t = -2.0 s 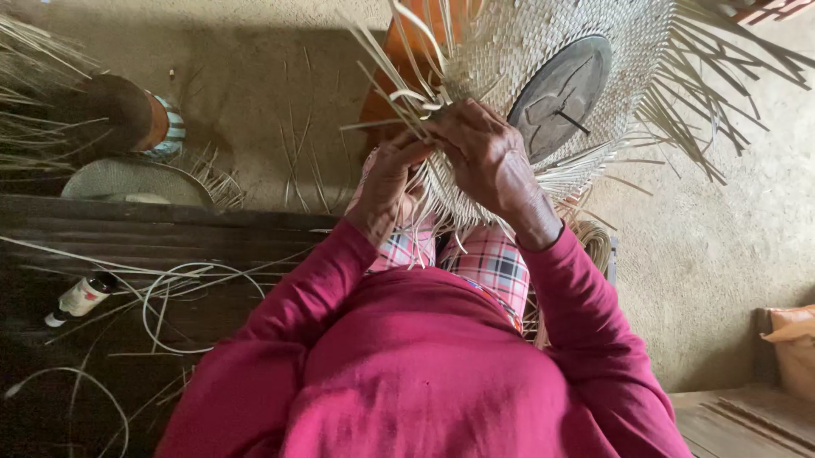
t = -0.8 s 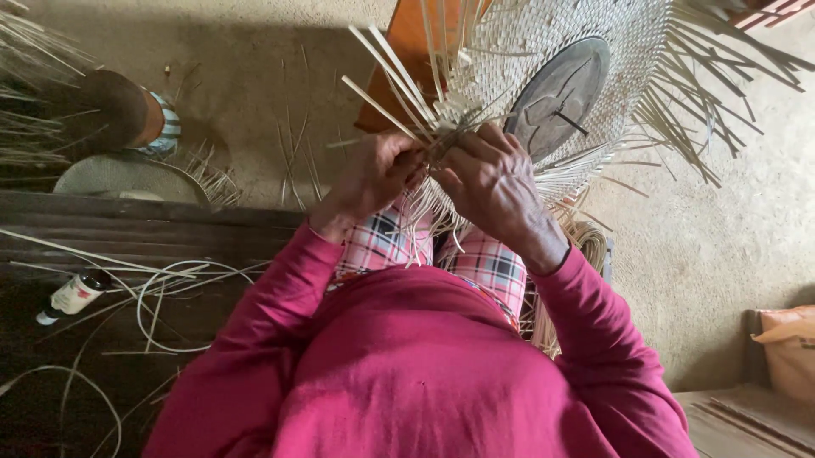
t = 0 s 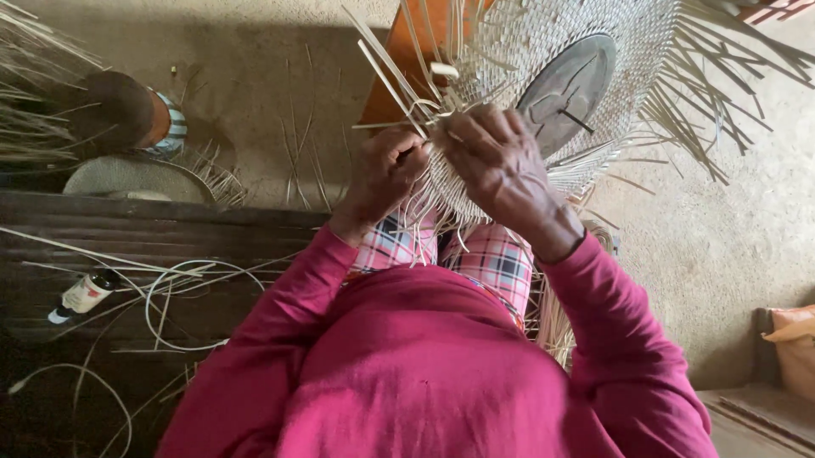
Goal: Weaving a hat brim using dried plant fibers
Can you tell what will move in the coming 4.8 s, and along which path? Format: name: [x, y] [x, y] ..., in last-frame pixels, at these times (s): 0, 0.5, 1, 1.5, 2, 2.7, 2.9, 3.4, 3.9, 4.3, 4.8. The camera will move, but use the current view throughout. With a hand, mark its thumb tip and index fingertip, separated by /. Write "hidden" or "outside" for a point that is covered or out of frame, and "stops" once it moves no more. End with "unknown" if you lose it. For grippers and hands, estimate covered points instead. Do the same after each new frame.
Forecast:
left hand: [423, 147]/[411, 164] [427, 140]/[421, 152] [434, 136]/[433, 152] [448, 122]/[449, 122] [440, 131]/[426, 128] [424, 156]/[432, 154] [432, 152]/[431, 164] [428, 138]/[436, 147] [434, 135]/[433, 141] [435, 132]/[432, 147] [437, 131]/[439, 132]
right hand: [451, 132]/[432, 125] [438, 135]/[439, 135] [445, 146]/[450, 140] [447, 145]/[443, 155] [442, 132]/[441, 130] [430, 165]/[453, 168] [455, 131]/[469, 135] [430, 129]/[423, 116] [429, 117]/[430, 120] [449, 138]/[445, 133] [453, 141]/[441, 145]

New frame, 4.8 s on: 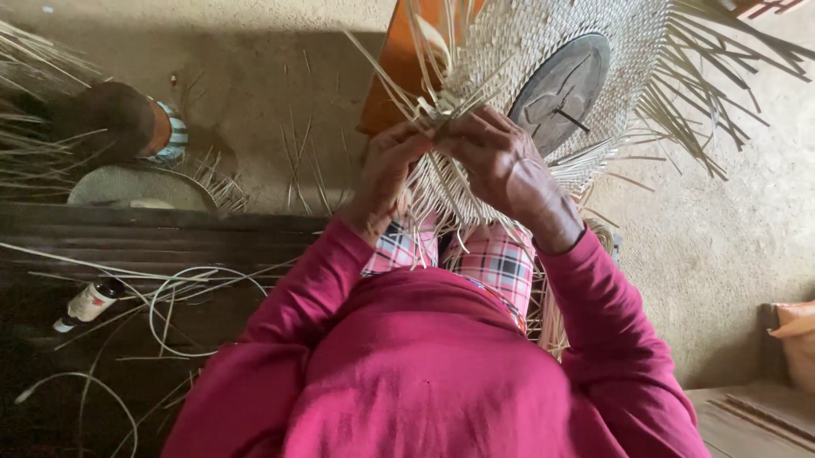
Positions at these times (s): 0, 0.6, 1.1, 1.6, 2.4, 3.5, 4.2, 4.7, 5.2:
left hand: [434, 135]/[436, 136] [440, 135]/[432, 143] [431, 143]/[426, 157] [428, 141]/[433, 140] [426, 129]/[426, 150] [441, 134]/[428, 121] [422, 145]/[429, 160] [422, 129]/[395, 152] [426, 124]/[428, 134]
right hand: [450, 144]/[438, 149] [395, 187]/[397, 201] [444, 160]/[449, 154] [427, 131]/[428, 106] [434, 137]/[446, 138] [439, 131]/[444, 137] [432, 157]/[447, 162] [465, 104]/[450, 98] [428, 133]/[429, 131]

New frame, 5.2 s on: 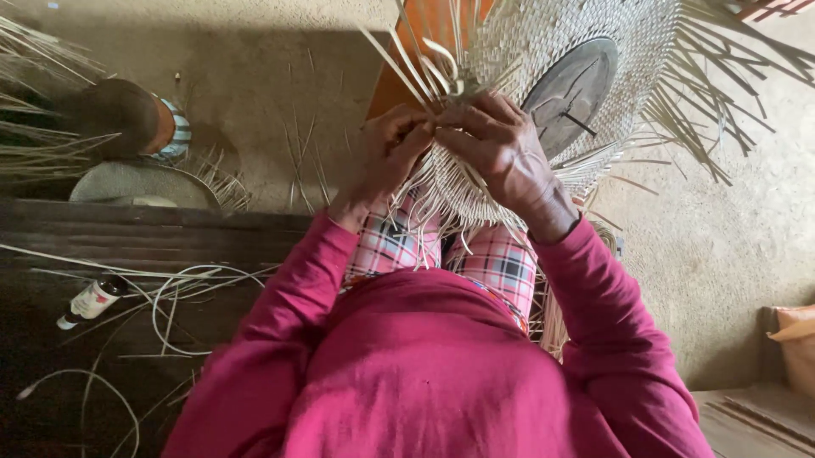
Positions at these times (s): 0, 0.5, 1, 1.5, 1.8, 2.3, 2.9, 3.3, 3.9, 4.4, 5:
left hand: [432, 125]/[434, 136] [434, 127]/[438, 133] [440, 130]/[437, 138] [456, 117]/[446, 118] [458, 121]/[449, 129] [430, 135]/[420, 147] [433, 122]/[410, 148] [432, 119]/[446, 116] [434, 108]/[428, 136] [444, 117]/[443, 117] [457, 110]/[451, 105]
right hand: [434, 135]/[435, 133] [438, 118]/[438, 118] [437, 107]/[447, 101] [451, 115]/[442, 114] [445, 127]/[440, 134] [430, 154]/[454, 153] [468, 120]/[449, 104] [435, 117]/[440, 118] [445, 115]/[446, 120] [461, 100]/[467, 117] [450, 110]/[444, 95]

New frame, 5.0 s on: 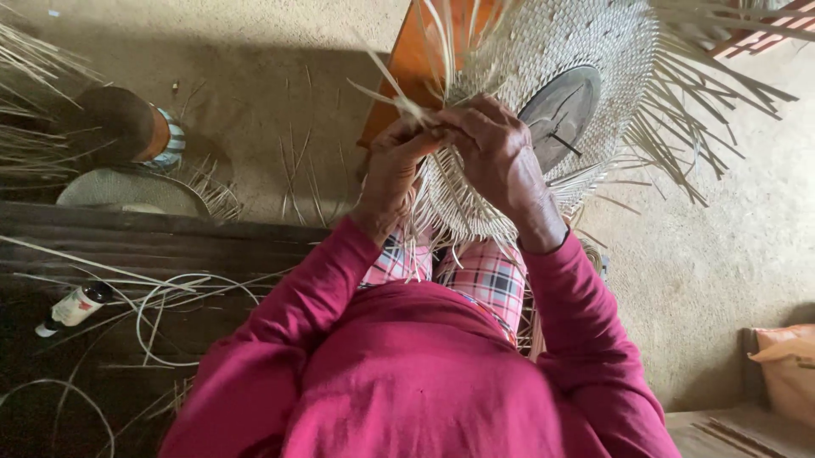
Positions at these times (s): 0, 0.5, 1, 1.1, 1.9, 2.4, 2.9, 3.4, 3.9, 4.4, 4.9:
left hand: [452, 129]/[446, 125] [436, 133]/[433, 127] [427, 146]/[413, 164] [433, 153]/[428, 165] [435, 133]/[426, 146] [435, 132]/[428, 137] [436, 136]/[438, 135] [441, 130]/[440, 144] [446, 125]/[444, 118] [447, 115]/[435, 136] [430, 134]/[430, 145]
right hand: [446, 129]/[440, 115] [445, 142]/[448, 134] [422, 160]/[431, 157] [424, 168]/[445, 162] [430, 132]/[443, 129] [432, 112]/[438, 117] [434, 121]/[447, 122] [446, 114]/[452, 120] [457, 128]/[445, 132] [414, 154]/[413, 167] [434, 153]/[448, 161]

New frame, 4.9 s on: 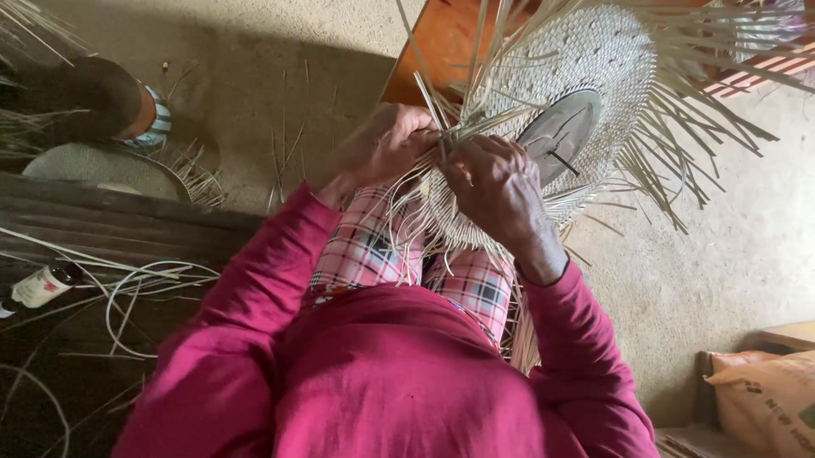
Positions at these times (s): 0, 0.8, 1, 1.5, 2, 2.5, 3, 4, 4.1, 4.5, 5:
partly woven straw hat: [542, 120] [547, 121] [543, 119] [546, 120] [547, 121] [546, 119] [549, 119] [548, 120] [550, 120] [554, 119] [562, 120]
left hand: [437, 141]/[435, 152] [436, 137]/[448, 134] [443, 126]/[445, 135] [443, 124]/[437, 143] [451, 123]/[440, 141] [456, 138]/[453, 128] [439, 135]/[421, 150] [438, 130]/[411, 151] [434, 129]/[404, 141] [442, 123]/[442, 136] [450, 131]/[449, 131]
right hand: [442, 160]/[454, 170] [443, 118]/[452, 124] [447, 142]/[442, 139] [461, 132]/[454, 141] [462, 134]/[464, 135] [466, 120]/[460, 124] [419, 177]/[415, 168] [464, 107]/[479, 109] [493, 112]/[470, 112] [453, 141]/[463, 154] [452, 120]/[455, 116]

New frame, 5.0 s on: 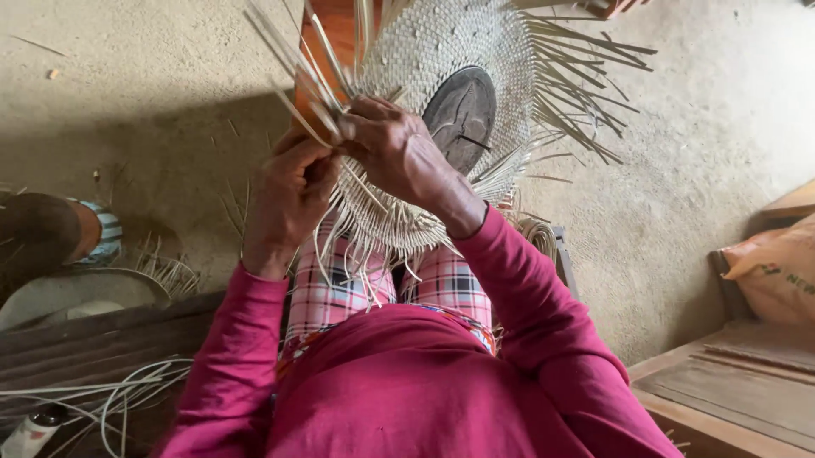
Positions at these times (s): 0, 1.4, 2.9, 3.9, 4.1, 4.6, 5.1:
partly woven straw hat: [441, 109] [431, 113] [433, 112] [427, 113] stops
left hand: [340, 157]/[340, 158] [351, 150]/[357, 147] [353, 144]/[342, 136] [332, 162]/[326, 180] [338, 151]/[324, 178] [337, 153]/[342, 166] [339, 137]/[336, 158]
right hand: [339, 146]/[341, 141] [356, 134]/[351, 144] [356, 145]/[357, 140] [367, 151]/[373, 162] [358, 108]/[385, 104] [341, 154]/[340, 158] [347, 139]/[346, 148]

